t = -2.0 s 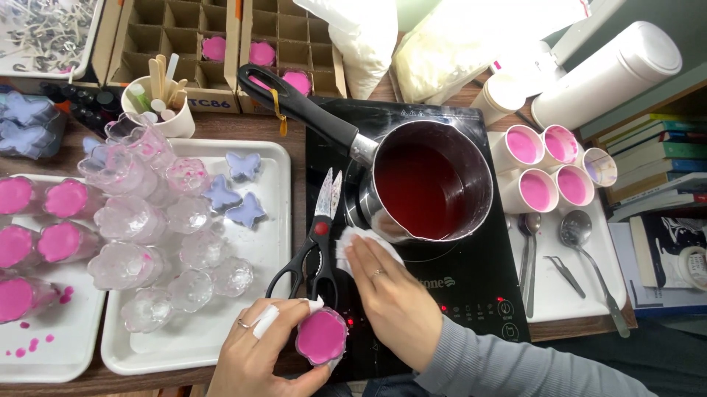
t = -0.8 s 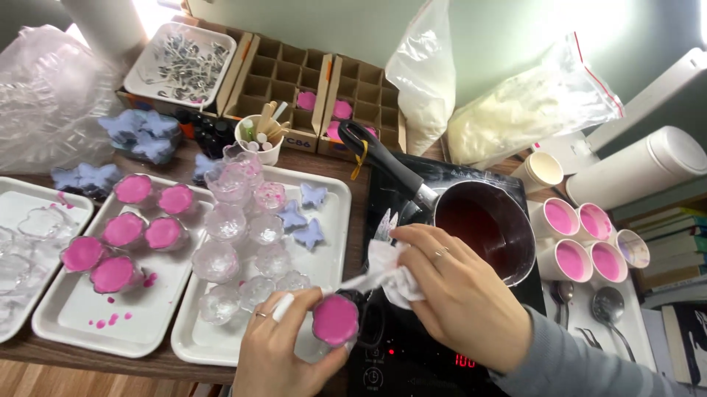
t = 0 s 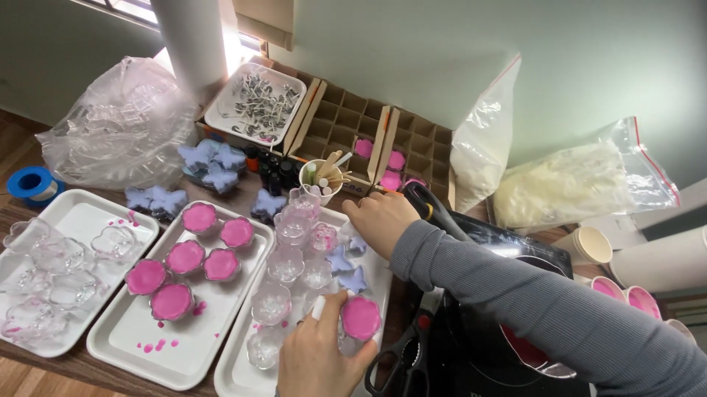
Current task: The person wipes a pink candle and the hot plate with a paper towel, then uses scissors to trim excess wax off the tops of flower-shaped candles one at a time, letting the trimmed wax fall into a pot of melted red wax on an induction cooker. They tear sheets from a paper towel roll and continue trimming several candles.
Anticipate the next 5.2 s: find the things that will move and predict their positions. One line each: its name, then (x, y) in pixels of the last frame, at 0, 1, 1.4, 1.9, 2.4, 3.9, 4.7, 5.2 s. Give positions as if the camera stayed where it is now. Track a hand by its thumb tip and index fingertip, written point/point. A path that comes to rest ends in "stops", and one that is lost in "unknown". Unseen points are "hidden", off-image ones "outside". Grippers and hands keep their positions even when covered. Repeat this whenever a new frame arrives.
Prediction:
pink flower candle in a tissue-wrapped clear cup: (360, 319) (350, 276) (351, 272) (352, 272) (350, 292) (386, 335) (389, 337) (402, 365)
black scissors with red pivot: (423, 324) (423, 324) (423, 324) (423, 324) (423, 324) (423, 324) (409, 317) (421, 332)
left hand: (370, 339)/(346, 288) (364, 296)/(332, 250) (363, 292)/(333, 248) (363, 295)/(334, 244) (364, 311)/(336, 259) (391, 360)/(380, 306) (402, 360)/(386, 310) (411, 392)/(397, 331)
right hand: (364, 222)/(359, 213) (370, 213)/(374, 208) (370, 218)/(372, 215) (365, 220)/(373, 212) (363, 232)/(362, 222) outside/(447, 395) (395, 386)/(409, 367) (425, 396)/(434, 364)

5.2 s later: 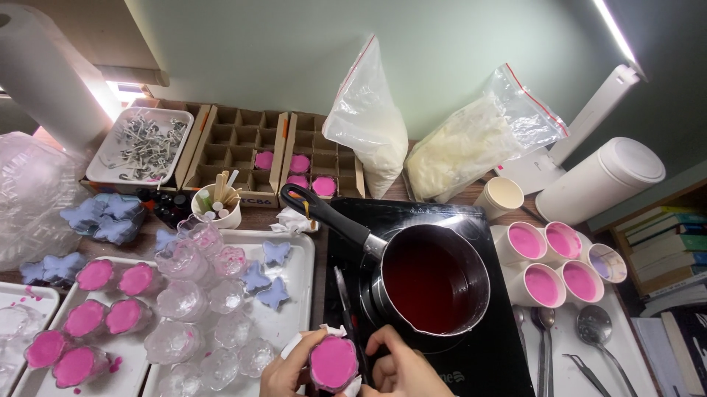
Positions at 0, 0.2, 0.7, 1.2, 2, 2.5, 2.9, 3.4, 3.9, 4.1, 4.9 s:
pink flower candle in a tissue-wrapped clear cup: (333, 363) (324, 359) (353, 302) (399, 258) (416, 252) (419, 255) (421, 258) (423, 264) stops
black scissors with red pivot: (350, 325) (361, 333) (462, 328) (482, 300) (488, 292) (489, 290) (487, 288) (488, 285) (483, 284) stops
left hand: (345, 387)/(324, 331) (340, 386)/(315, 326) (360, 318)/(353, 265) (401, 263)/(403, 228) (417, 243)/(420, 228) (411, 249)/(417, 235) (415, 251)/(413, 241) (417, 253)/(417, 244) (419, 247)/(419, 239) (416, 243)/(419, 237) (414, 254)/(410, 242)
right hand: (362, 387)/(372, 352) (386, 390)/(386, 351) (476, 386)/(477, 336) (507, 345)/(515, 299) (541, 341)/(528, 276) (550, 339)/(535, 273) (552, 335)/(535, 273) (536, 317)/(535, 271) (524, 311)/(530, 273) (517, 312)/(525, 269) (534, 308)/(535, 262)

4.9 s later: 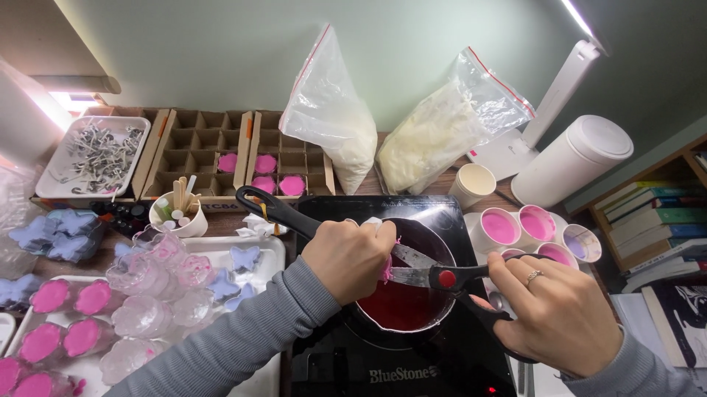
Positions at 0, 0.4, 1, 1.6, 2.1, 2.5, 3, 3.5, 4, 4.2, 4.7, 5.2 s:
pink flower candle in a tissue-wrapped clear cup: (387, 268) (388, 272) (390, 273) (390, 271) (389, 267) (389, 258) stops
black scissors with red pivot: (446, 279) (449, 279) (448, 272) (445, 273) (442, 275) (434, 273) (439, 267) (431, 258) (426, 259) (426, 256) (429, 264) (453, 257)
left hand: (376, 257)/(370, 245) (375, 257)/(374, 248) (375, 258)/(376, 250) (370, 256)/(373, 247) (378, 261)/(374, 247) (372, 252)/(370, 240) (386, 263)/(377, 237) (408, 267)/(388, 231) (414, 281)/(399, 237) (411, 281)/(401, 238) (426, 291)/(414, 242) (423, 284)/(414, 236)
right hand: (499, 304)/(497, 257) (483, 298)/(496, 265) (482, 288)/(491, 258) (486, 284)/(493, 268) (479, 289)/(499, 282) (469, 288)/(488, 278) (503, 291)/(502, 263) (523, 277)/(510, 246) (503, 290)/(515, 260) (514, 283)/(500, 241) (526, 278)/(508, 245) (540, 262)/(511, 223)

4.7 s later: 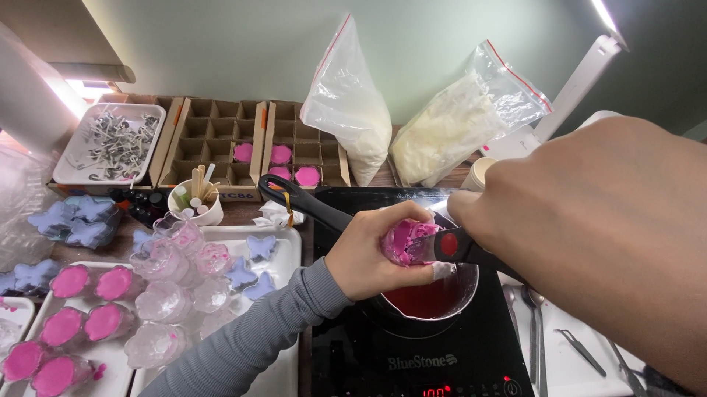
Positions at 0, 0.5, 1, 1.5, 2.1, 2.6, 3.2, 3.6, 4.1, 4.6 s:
pink flower candle in a tissue-wrapped clear cup: (407, 243) (407, 240) (403, 246) (396, 247) (400, 252) (404, 260) (405, 260) (408, 265) stops
black scissors with red pivot: (449, 245) (468, 242) (505, 257) (488, 264) (480, 276) (475, 277) (476, 279) (473, 282) (480, 283) (481, 276)
left hand: (442, 275)/(428, 228) (438, 268)/(428, 223) (421, 266)/(414, 224) (411, 259)/(401, 222) (405, 253)/(402, 226) (405, 250)/(405, 232) (402, 247)/(402, 231) (410, 257)/(407, 233) (405, 276)/(405, 233) (408, 262)/(406, 239)
right hand: (546, 257)/(528, 227) (556, 246)/(527, 209) (586, 283)/(565, 243) (511, 305)/(524, 275) (501, 325)/(516, 297) (495, 328)/(509, 297) (498, 329)/(509, 299) (495, 331)/(510, 302) (499, 329)/(515, 303) (502, 324)/(526, 305)

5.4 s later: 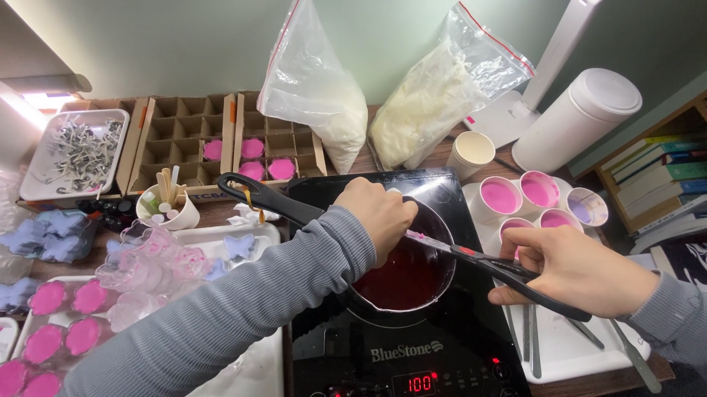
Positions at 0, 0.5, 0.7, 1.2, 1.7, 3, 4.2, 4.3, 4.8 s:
pink flower candle in a tissue-wrapped clear cup: hidden hidden hidden hidden hidden (364, 240) (376, 245) (378, 245) (384, 245)
black scissors with red pivot: (465, 253) (464, 248) (460, 246) (457, 246) (461, 248) (456, 263) (448, 261) (447, 259) (438, 255)
left hand: (376, 247)/(390, 216) (387, 239)/(387, 226) (394, 233)/(388, 226) (394, 243)/(388, 229) (397, 244)/(392, 229) (368, 250)/(375, 210) (365, 247)/(369, 225) (363, 247)/(368, 225) (367, 241)/(371, 224)
right hand: (486, 299)/(518, 281) (492, 296)/(520, 270) (481, 295)/(514, 263) (483, 293)/(516, 264) (491, 297)/(521, 263) (479, 318)/(504, 280) (470, 314)/(508, 277) (468, 314)/(507, 277) (466, 307)/(496, 274)

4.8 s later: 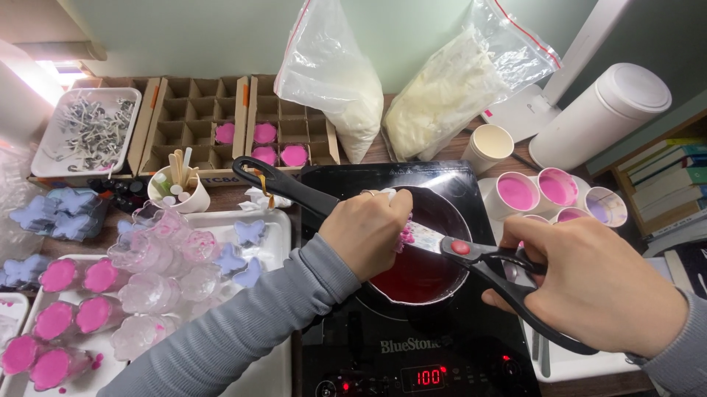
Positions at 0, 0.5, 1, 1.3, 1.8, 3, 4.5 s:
pink flower candle in a tissue-wrapped clear cup: (403, 235) (399, 224) (399, 226) (400, 225) (398, 222) (390, 213) (402, 222)
left hand: (385, 230)/(391, 213) (381, 228)/(386, 206) (385, 232)/(386, 206) (387, 227)/(389, 208) (385, 222)/(387, 207) (379, 214)/(379, 198) (389, 203)/(388, 199)
right hand: (487, 302)/(519, 270) (474, 297)/(516, 270) (474, 299)/(508, 272) (481, 296)/(512, 263) (478, 285)/(508, 249) (486, 297)/(511, 253) (479, 290)/(510, 259)

